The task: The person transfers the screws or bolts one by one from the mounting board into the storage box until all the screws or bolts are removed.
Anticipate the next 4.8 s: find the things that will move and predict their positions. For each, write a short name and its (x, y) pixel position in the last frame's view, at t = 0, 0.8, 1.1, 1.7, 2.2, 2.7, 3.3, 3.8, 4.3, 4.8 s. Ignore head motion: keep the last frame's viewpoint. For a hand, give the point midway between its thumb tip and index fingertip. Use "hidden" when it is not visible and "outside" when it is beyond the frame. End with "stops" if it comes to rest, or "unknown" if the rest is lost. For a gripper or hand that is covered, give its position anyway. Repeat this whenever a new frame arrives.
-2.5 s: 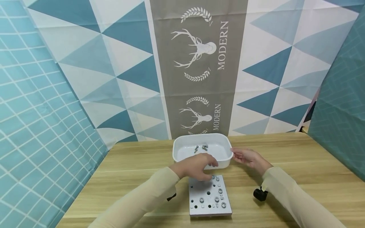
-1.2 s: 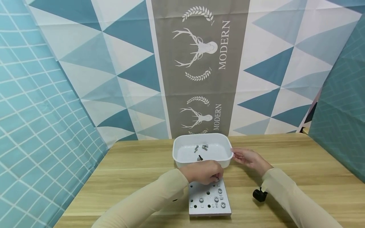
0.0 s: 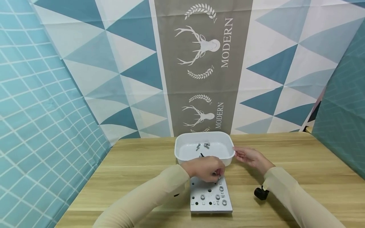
small silver bolt: (218, 175) (217, 173) (216, 172) (213, 169) (208, 162) (203, 156) (198, 152) (199, 147) (195, 144) (196, 144)
left hand: (218, 179) (216, 173) (214, 171) (211, 168) (206, 161) (200, 154) (194, 149) (195, 144) (192, 141) (192, 142)

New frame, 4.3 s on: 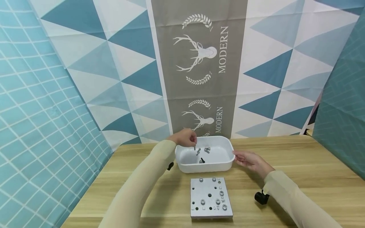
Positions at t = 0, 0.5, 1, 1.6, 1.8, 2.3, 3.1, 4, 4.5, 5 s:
small silver bolt: (194, 148) (195, 147) (186, 152) stops
left hand: (191, 145) (191, 146) (194, 147) (199, 160) (200, 165) (205, 176) (216, 195) (221, 197) (220, 195) (220, 193)

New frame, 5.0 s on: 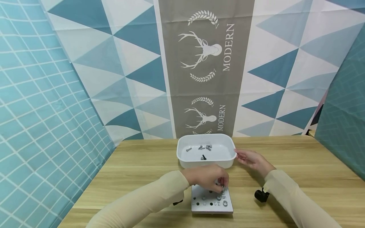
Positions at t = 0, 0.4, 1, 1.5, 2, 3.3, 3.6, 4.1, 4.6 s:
medium silver bolt: (223, 189) (222, 187) (221, 184) (218, 180) (215, 177) (208, 163) (207, 159) (204, 154) (199, 147)
left hand: (221, 190) (220, 189) (218, 187) (215, 181) (212, 177) (204, 164) (203, 159) (201, 151) (196, 146)

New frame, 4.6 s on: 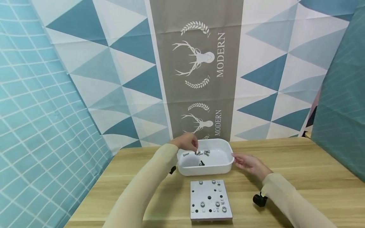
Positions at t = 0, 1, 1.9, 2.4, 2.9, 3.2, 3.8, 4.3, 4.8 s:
left hand: (193, 151) (194, 149) (196, 152) (197, 161) (202, 169) (204, 173) (216, 195) (219, 207) (221, 209)

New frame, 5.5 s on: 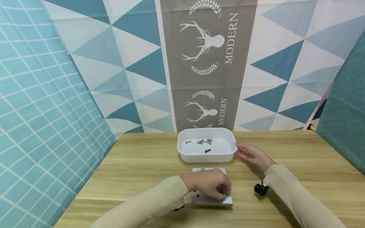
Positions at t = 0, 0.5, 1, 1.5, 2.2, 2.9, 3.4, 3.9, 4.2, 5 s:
large silver bolt: (225, 196) (225, 195) (226, 195) (225, 193) (224, 187) (217, 177) (211, 165) (205, 156) (203, 152) (200, 137)
left hand: (224, 199) (223, 197) (224, 197) (223, 194) (223, 188) (215, 177) (208, 164) (202, 154) (200, 148) (198, 135)

